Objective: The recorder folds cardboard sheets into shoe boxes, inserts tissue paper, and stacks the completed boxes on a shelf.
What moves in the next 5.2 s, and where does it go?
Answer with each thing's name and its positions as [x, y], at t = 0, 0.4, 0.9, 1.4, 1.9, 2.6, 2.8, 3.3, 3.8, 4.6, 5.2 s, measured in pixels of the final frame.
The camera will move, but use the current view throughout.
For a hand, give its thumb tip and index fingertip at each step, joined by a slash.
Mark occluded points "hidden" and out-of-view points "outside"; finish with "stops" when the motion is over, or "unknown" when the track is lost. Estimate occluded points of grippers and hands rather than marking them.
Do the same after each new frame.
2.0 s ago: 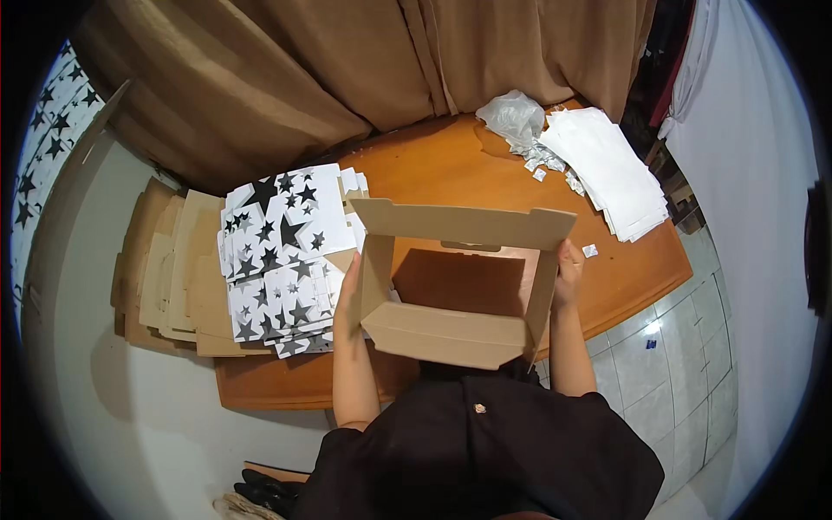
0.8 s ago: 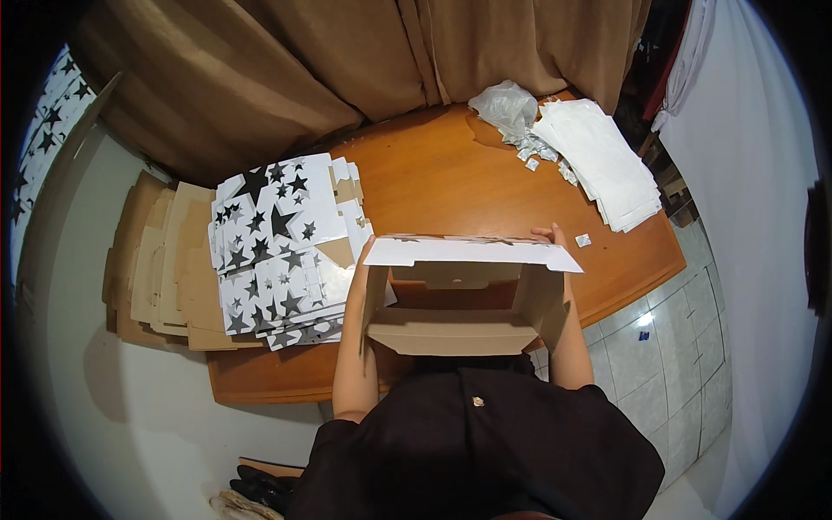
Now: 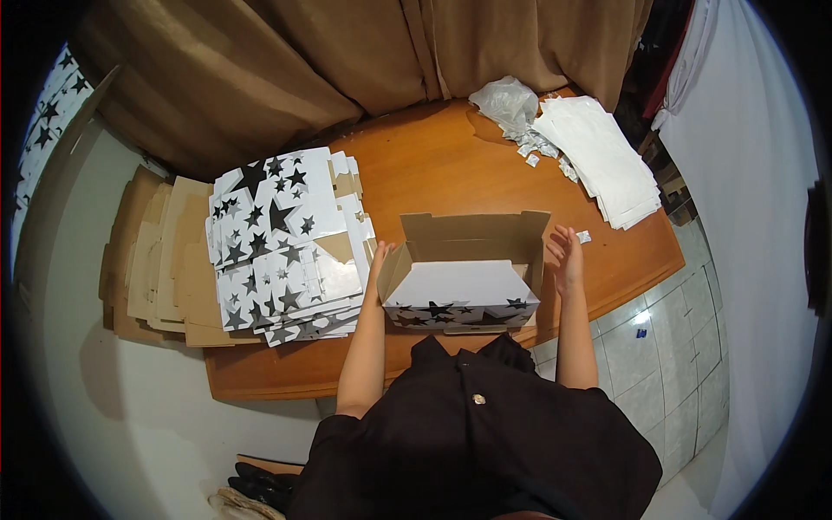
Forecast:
star-patterned cardboard shoe box: [464, 276] [467, 282] [467, 285] [471, 273] [486, 274] [474, 280] [473, 281] [478, 287] [481, 280] stops
left hand: [377, 242]/[396, 243] [394, 251]/[415, 258] [391, 259]/[398, 250] [343, 244]/[341, 236] [455, 257]/[441, 214] [438, 303]/[430, 274] [383, 266]/[376, 244] [436, 289]/[403, 244] [435, 280]/[408, 247] [440, 287]/[410, 250] [354, 264]/[376, 253]
right hand: [573, 231]/[557, 229] [544, 257]/[527, 267] [550, 258]/[531, 256] [525, 293]/[563, 235] [551, 299]/[556, 261] [525, 289]/[517, 289] [525, 298]/[518, 299] [517, 328]/[517, 299] [524, 302]/[538, 265] [520, 295]/[533, 268] [416, 320]/[401, 296]

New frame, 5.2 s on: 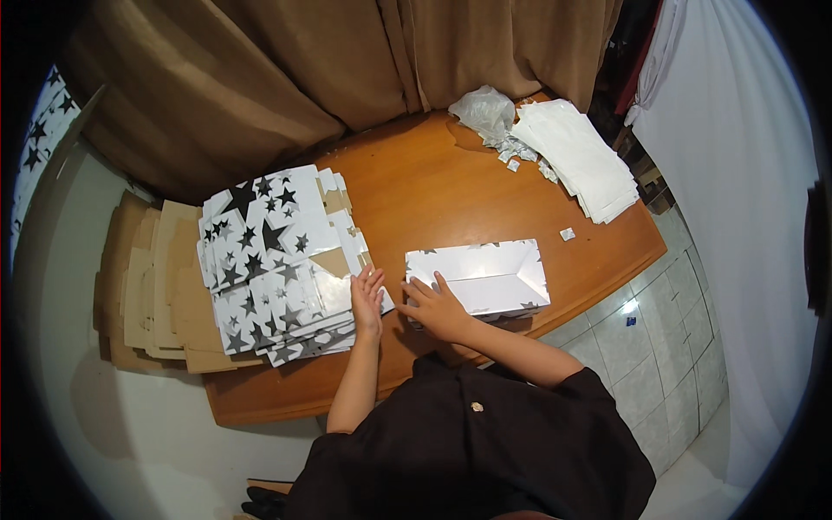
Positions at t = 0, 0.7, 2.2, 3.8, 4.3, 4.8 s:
star-patterned cardboard shoe box: [476, 279] [488, 257] [468, 228] stops
white tissue paper sheet: [577, 156] [577, 156] [577, 156] [477, 240] [457, 232] [459, 247]
left hand: [351, 278]/[370, 266] [401, 270]/[386, 235] [449, 292]/[441, 287] [455, 267]/[448, 268] [443, 263]/[427, 255] [480, 251]/[485, 235]
right hand: [415, 327]/[399, 305] [556, 300]/[573, 281] [535, 243]/[531, 234] [534, 219]/[530, 221] [510, 199]/[509, 198] [546, 207]/[545, 201]

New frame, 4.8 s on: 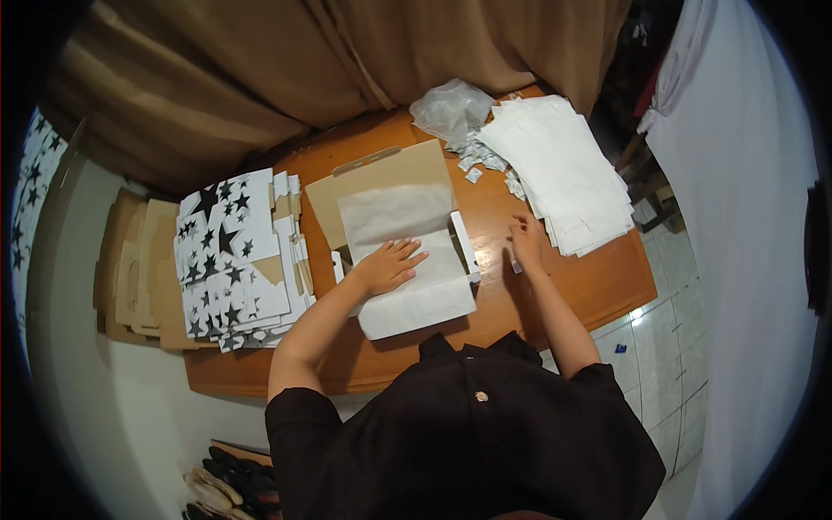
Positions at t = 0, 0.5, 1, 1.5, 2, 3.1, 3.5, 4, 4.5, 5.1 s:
small silica gel packet: [517, 266] [519, 267] [523, 266] hidden hidden hidden hidden hidden hidden [435, 273]
left hand: [414, 273]/[426, 254] [420, 273]/[428, 265] [399, 302]/[402, 287] [404, 260]/[407, 227] [403, 255]/[400, 216] [413, 293]/[409, 289] [420, 274]/[415, 264] [401, 245]/[402, 217] [405, 290]/[408, 282] [378, 298]/[370, 283]
right hand: [509, 227]/[511, 219] [514, 280]/[519, 264] [528, 266]/[525, 261] [471, 257]/[463, 247] [449, 267]/[449, 265] [440, 257]/[429, 252] [451, 232]/[440, 229] [449, 264]/[442, 268] [444, 258]/[437, 256] [460, 192]/[471, 172]

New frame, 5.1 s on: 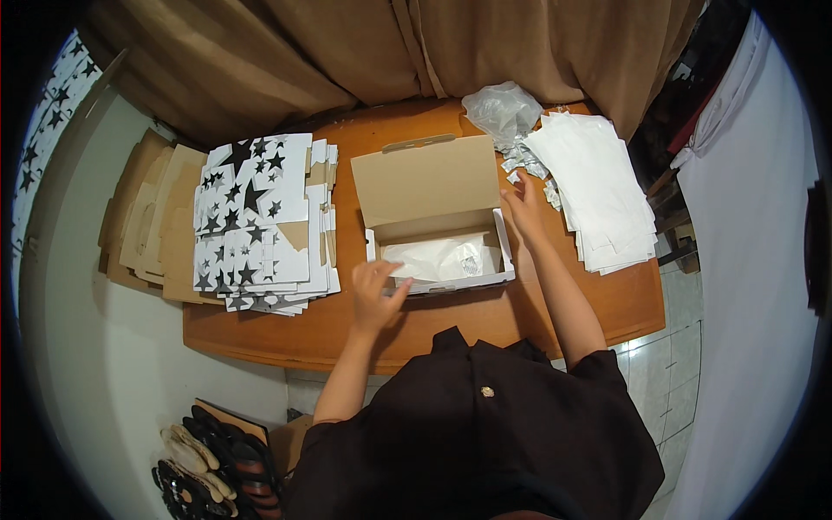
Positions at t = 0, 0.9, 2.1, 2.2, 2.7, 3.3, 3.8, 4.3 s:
star-patterned cardboard shoe box: [433, 231] [440, 254] [442, 244] stops
left hand: [408, 280]/[402, 264] [440, 313]/[432, 296] [432, 287]/[424, 277] [435, 285]/[424, 276] [438, 283]/[429, 273] [440, 285]/[431, 274] [440, 282]/[431, 272] [433, 281]/[430, 274]
right hand: [503, 191]/[516, 174] [471, 275]/[517, 236] [468, 291]/[465, 275] [461, 294]/[456, 281] [462, 290]/[457, 282] [462, 287]/[456, 278] [462, 282]/[457, 271] [470, 272]/[474, 255]

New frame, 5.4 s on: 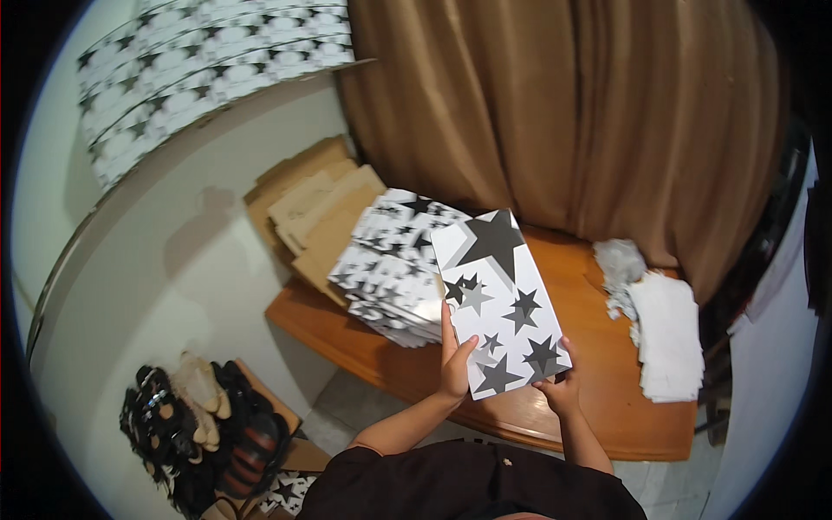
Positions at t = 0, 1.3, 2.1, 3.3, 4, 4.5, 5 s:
star-patterned cardboard shoe box: [501, 303] [67, 102] [107, 18] hidden hidden hidden hidden
star-patterned cardboard shoe box: [397, 253] [397, 253] [397, 253] [397, 253] [421, 264] [414, 262] [497, 270]
right hand: [527, 388]/[560, 338] [100, 91]/[69, 102] [116, 28]/[127, 1] [335, 313]/[333, 299] [430, 336]/[435, 305] [443, 335]/[441, 327] [572, 361]/[587, 355]

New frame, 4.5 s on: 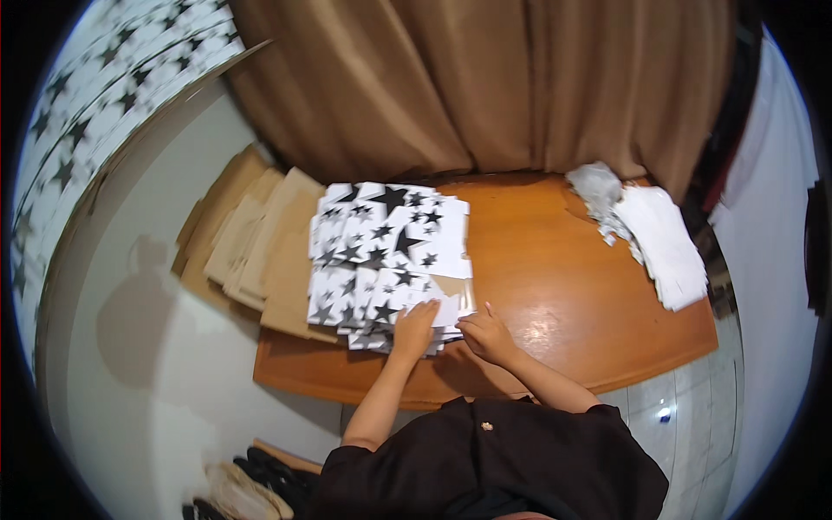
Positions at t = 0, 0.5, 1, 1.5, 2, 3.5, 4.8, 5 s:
star-patterned cardboard shoe box: [387, 257] [490, 234] [544, 306] [521, 341] [516, 348] [545, 333] [558, 323] [551, 331]
left hand: [429, 328]/[438, 304] [391, 229]/[399, 220] [463, 260]/[472, 239] [471, 263]/[484, 260] [468, 285]/[472, 285] [484, 298]/[489, 293] [552, 355]/[554, 323] [528, 365]/[533, 347]
right hand: [467, 332]/[461, 326] [609, 310]/[617, 297] [633, 325]/[619, 310] [585, 323]/[570, 324] [600, 327]/[587, 334] [578, 391]/[583, 381] [606, 364]/[619, 352] [636, 357]/[655, 351]

